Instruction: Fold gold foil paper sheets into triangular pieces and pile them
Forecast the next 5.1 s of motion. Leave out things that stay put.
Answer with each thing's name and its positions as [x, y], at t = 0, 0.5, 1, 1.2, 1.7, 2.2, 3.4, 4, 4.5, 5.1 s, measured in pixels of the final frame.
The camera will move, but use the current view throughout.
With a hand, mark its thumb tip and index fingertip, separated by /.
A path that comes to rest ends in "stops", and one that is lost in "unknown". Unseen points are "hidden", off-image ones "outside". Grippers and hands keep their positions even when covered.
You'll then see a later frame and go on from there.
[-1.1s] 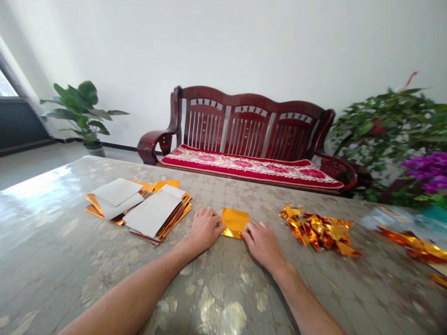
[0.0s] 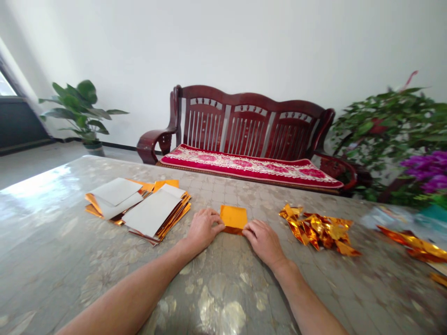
left hand: [224, 225]/[223, 227] [222, 224]/[221, 228] [221, 224]/[220, 227] [221, 224]/[220, 228] [222, 226]/[225, 221] [227, 242]/[230, 239] [226, 232]/[225, 232] [220, 214]/[223, 215] [232, 231]/[235, 227] [228, 229]/[230, 226]
right hand: [244, 229]/[246, 235] [245, 228]/[247, 235] [245, 229]/[247, 235] [245, 229]/[247, 235] [244, 229]/[246, 229] [241, 237]/[235, 234] [247, 230]/[246, 233] [248, 223]/[249, 217] [235, 227]/[235, 220] [246, 225]/[239, 222]

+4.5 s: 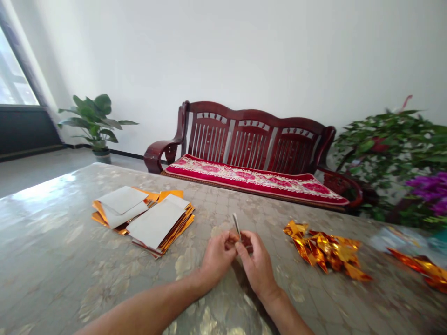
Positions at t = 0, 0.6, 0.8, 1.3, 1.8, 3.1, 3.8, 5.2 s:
left hand: [236, 246]/[239, 243] [233, 244]/[235, 241] [235, 246]/[233, 246] [229, 244]/[225, 249] [225, 241]/[221, 245] [230, 246]/[232, 249] [219, 257]/[227, 249] [217, 240]/[221, 221]
right hand: [239, 243]/[240, 235] [250, 241]/[243, 237] [244, 244]/[240, 243] [244, 247]/[241, 251] [244, 246]/[244, 251] [244, 247]/[239, 246] [256, 255]/[245, 256] [248, 255]/[240, 257]

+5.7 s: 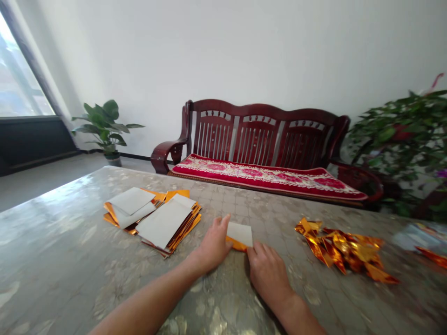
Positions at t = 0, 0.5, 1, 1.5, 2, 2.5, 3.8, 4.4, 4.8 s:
left hand: [228, 242]/[229, 215] [228, 239]/[229, 213] [230, 243]/[236, 223] [230, 237]/[224, 211] [229, 239]/[227, 214] [229, 240]/[230, 217] [234, 241]/[235, 241] [231, 247]/[241, 248] [224, 229]/[227, 214]
right hand: [255, 254]/[249, 256] [255, 246]/[251, 238] [253, 242]/[249, 240] [251, 244]/[251, 250] [251, 243]/[251, 236] [252, 242]/[258, 224] [266, 240]/[255, 231] [251, 245]/[246, 239] [250, 248]/[238, 241]

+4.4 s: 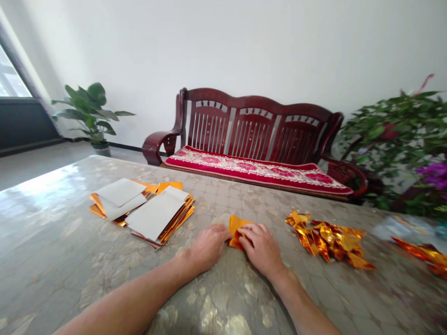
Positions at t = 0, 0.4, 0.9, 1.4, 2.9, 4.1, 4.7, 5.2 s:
left hand: [223, 238]/[234, 240] [217, 221]/[220, 207] [220, 231]/[220, 221] [224, 228]/[223, 227] [218, 232]/[232, 219] [230, 232]/[229, 236] [226, 233]/[225, 234] [224, 228]/[225, 222]
right hand: [243, 236]/[238, 231] [242, 240]/[231, 232] [234, 246]/[222, 243] [243, 234]/[249, 213] [250, 238]/[238, 230] [251, 235]/[243, 231] [249, 231]/[246, 231] [251, 233]/[245, 226]

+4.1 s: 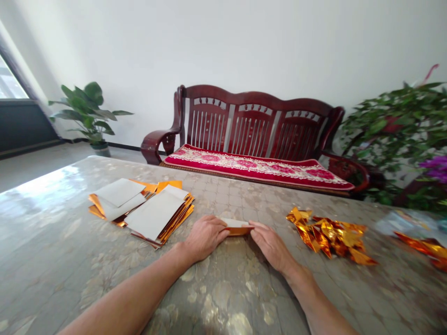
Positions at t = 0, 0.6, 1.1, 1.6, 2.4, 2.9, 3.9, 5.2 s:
gold foil paper sheet: [237, 227] [236, 230] [235, 232] [235, 235] [235, 239] stops
left hand: [230, 231]/[229, 234] [226, 232]/[225, 232] [224, 227]/[225, 221] [221, 232]/[225, 222] [220, 230]/[224, 225] [219, 231]/[222, 226] [223, 230]/[223, 229] [234, 266]/[238, 245]
right hand: [252, 234]/[243, 229] [249, 229]/[246, 229] [252, 231]/[245, 224] [249, 231]/[247, 236] [248, 235]/[247, 238] [250, 237]/[248, 240] [253, 238]/[248, 234] [253, 236]/[248, 238]

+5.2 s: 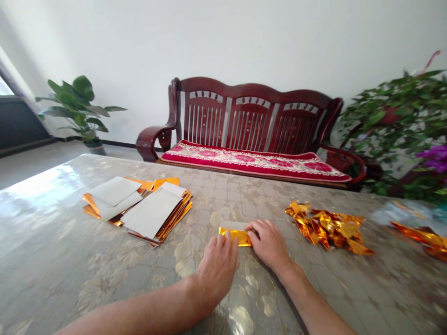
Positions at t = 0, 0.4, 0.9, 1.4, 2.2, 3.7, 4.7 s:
left hand: [234, 260]/[237, 240] [230, 259]/[235, 245] [230, 240]/[230, 232] [227, 231]/[225, 237] [223, 227]/[219, 235] [233, 254]/[233, 243] [243, 275]/[237, 240]
right hand: [252, 230]/[247, 232] [251, 231]/[246, 232] [245, 234]/[248, 237] [247, 229]/[247, 236] [246, 231]/[248, 236] [248, 230]/[247, 231] [262, 223]/[261, 215]

